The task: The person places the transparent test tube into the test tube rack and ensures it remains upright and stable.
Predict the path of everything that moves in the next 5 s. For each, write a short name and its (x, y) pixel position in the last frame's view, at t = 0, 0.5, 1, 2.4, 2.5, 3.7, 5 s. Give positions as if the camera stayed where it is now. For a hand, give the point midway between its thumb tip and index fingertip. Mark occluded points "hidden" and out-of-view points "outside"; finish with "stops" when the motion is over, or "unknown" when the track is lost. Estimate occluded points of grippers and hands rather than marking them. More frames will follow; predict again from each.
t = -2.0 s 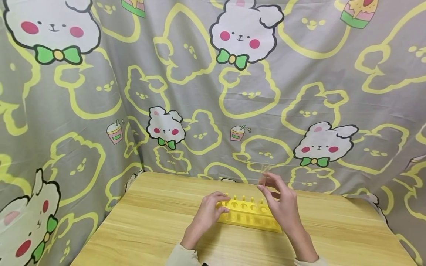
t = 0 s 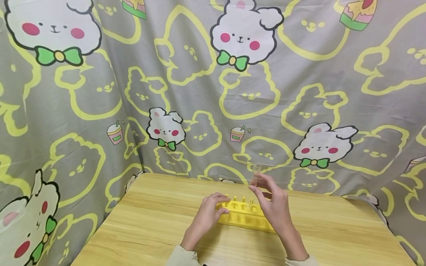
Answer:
transparent test tube: (253, 184) (251, 184) (249, 184) (248, 189) (248, 190) (247, 197) (246, 199)
right hand: (253, 183) (251, 183) (250, 185) (248, 189) (248, 190) (246, 195) (245, 200)

